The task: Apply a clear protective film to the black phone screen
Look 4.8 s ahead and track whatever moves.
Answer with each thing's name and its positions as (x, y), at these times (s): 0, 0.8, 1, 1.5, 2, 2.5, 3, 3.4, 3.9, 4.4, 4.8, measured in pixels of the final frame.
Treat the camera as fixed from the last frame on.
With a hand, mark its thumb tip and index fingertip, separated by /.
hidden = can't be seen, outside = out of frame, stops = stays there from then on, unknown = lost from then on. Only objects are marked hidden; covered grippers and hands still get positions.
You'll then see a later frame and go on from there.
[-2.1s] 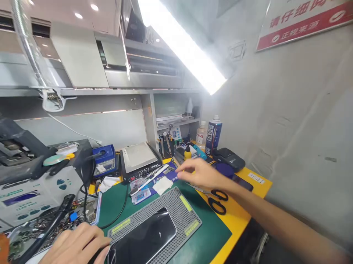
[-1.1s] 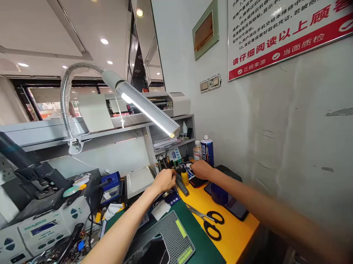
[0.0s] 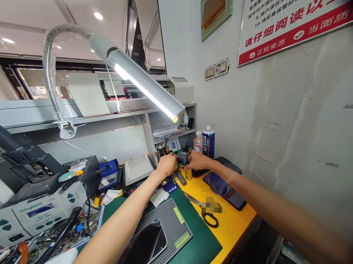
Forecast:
black squeegee card with gray felt edge: (183, 158) (166, 182) (145, 200) outside outside outside outside outside outside (122, 263) (123, 261)
clear screen protector film: (147, 243) (147, 243) (147, 243) (151, 238) (157, 237) (158, 236) (155, 230) (152, 226) (143, 234) stops
left hand: (179, 165)/(176, 160) (152, 176)/(153, 167) (141, 187)/(141, 205) (94, 250)/outside (115, 260)/outside (117, 258)/outside (117, 259)/outside (117, 262)/outside (117, 259)/(112, 263) (123, 256)/outside (123, 255)/outside
right hand: (184, 169)/(189, 167) (166, 184)/(175, 189) (147, 205)/(156, 217) (157, 218)/(161, 222) (157, 221)/(160, 226) (155, 219)/(158, 224) (147, 219)/(149, 221) (138, 220)/(138, 219) (122, 228)/(126, 239) (122, 235)/(125, 239) (125, 235)/(127, 239)

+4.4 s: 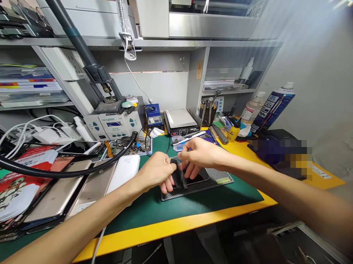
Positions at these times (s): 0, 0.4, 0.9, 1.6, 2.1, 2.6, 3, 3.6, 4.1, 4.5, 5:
black squeegee card with gray felt edge: (178, 175) (179, 174) (183, 172) (185, 173) (189, 172) (194, 171) (199, 170) (207, 170) (218, 145) (221, 149) (221, 151)
clear screen protector film: (183, 166) (183, 166) (186, 165) (183, 175) stops
left hand: (177, 171)/(173, 175) (177, 171)/(174, 173) (180, 169)/(177, 170) (182, 168)/(179, 169) (186, 166)/(182, 169) (191, 164)/(188, 168) (195, 164)/(192, 167) (201, 162)/(200, 167) (214, 141)/(212, 147) (217, 140)/(214, 144) (164, 149)/(167, 154)
right hand: (178, 158)/(183, 161) (180, 159)/(185, 162) (184, 158)/(190, 161) (219, 183)/(209, 182) (221, 190)/(210, 185) (223, 194)/(210, 182) (225, 195)/(211, 183) (225, 195)/(212, 187) (242, 189)/(232, 181) (221, 162)/(223, 144) (219, 151)/(225, 152)

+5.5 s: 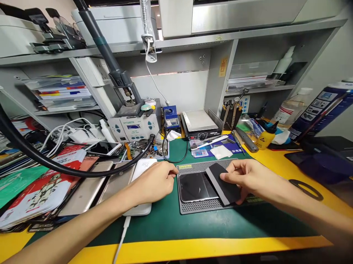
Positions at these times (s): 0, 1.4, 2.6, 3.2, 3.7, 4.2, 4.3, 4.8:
black squeegee card with gray felt edge: (223, 183) (221, 183) (217, 166) hidden hidden hidden hidden hidden
left hand: (172, 177)/(182, 178) (175, 177)/(180, 177) (183, 203)/(176, 166) (180, 205)/(178, 173) (179, 203)/(177, 171) (180, 203)/(178, 172) (180, 203)/(178, 171) (169, 198)/(177, 170)
right hand: (216, 176)/(229, 180) (218, 174)/(227, 179) (210, 161)/(210, 160) (186, 171)/(176, 175) (187, 171)/(180, 176) stops

